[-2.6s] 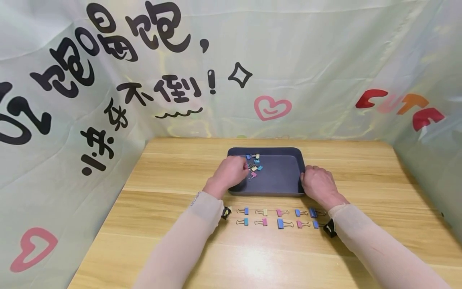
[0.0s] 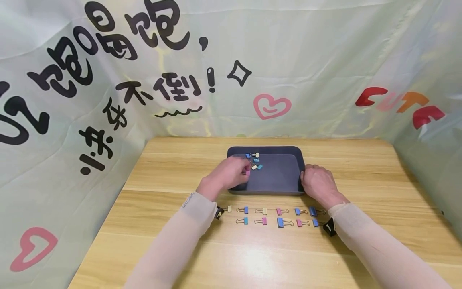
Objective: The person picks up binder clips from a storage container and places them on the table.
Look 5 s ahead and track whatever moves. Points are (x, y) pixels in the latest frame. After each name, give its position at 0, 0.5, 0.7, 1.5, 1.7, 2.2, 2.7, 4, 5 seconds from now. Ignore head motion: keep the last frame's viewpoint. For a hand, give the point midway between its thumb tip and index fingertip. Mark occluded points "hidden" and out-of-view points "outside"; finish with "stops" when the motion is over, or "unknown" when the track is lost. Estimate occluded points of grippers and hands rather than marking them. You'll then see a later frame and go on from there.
pink binder clip: (248, 173) (230, 184) (225, 191) (228, 216) stops
left hand: (250, 176) (234, 186) (229, 194) (232, 219) (231, 222) (232, 220) (233, 220) (233, 220) (247, 165)

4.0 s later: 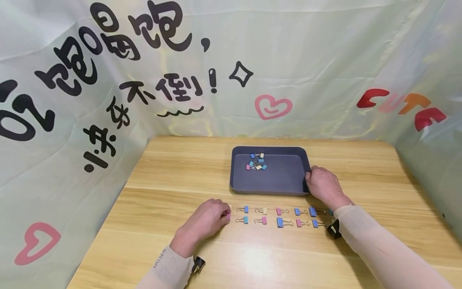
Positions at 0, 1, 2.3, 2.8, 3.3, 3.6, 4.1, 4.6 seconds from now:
pink binder clip: (248, 168) (248, 168) hidden (251, 176) (252, 176) (253, 175) (251, 172) (236, 185)
left hand: (232, 219) (248, 165) (257, 174) (255, 176) (257, 175) (257, 177) (253, 176) (240, 189)

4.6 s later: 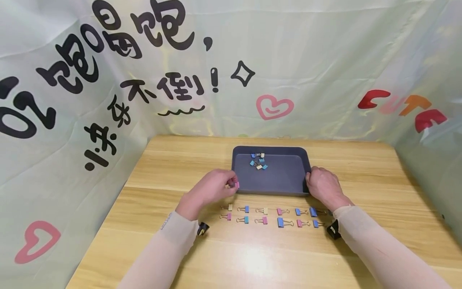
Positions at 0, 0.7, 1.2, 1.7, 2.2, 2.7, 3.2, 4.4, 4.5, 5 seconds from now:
pink binder clip: (237, 185) (240, 220) (244, 230) stops
left hand: (241, 189) (242, 224) (247, 233) (248, 233) (247, 233) (248, 230) (242, 189) (263, 163) stops

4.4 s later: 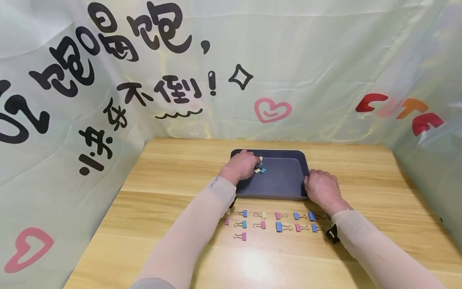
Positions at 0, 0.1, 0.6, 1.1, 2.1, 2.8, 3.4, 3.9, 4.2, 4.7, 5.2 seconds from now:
yellow binder clip: (257, 171) (257, 171) (257, 171) (255, 179) (255, 177) (242, 182) (226, 210) (224, 229) stops
left hand: (261, 167) (261, 167) (261, 170) (255, 179) (258, 179) (246, 185) (230, 214) (227, 233) stops

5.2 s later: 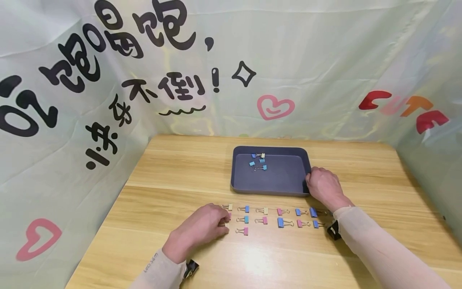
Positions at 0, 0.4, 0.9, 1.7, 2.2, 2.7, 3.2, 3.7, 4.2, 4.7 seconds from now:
teal binder clip: (252, 164) (252, 164) (252, 164) hidden hidden hidden (252, 172) (254, 173) (257, 183) (258, 211)
left hand: (230, 228) (233, 187) (251, 167) (250, 175) (254, 170) (254, 167) (254, 173) (257, 176) (260, 185) (260, 214)

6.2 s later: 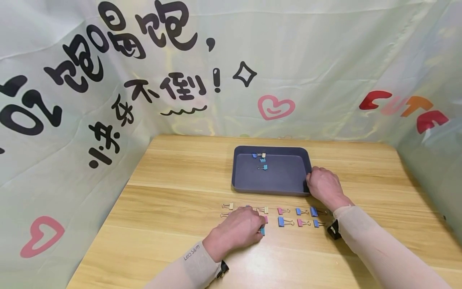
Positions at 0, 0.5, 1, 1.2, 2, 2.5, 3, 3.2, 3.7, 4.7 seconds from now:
teal binder clip: (265, 167) (265, 167) (265, 167) (265, 167) (265, 167) (265, 167) (266, 167) (266, 167) (266, 164) (274, 208)
left hand: (263, 234) (263, 232) (258, 178) (260, 170) (265, 169) (268, 170) (269, 170) (268, 169) (269, 168) (275, 211)

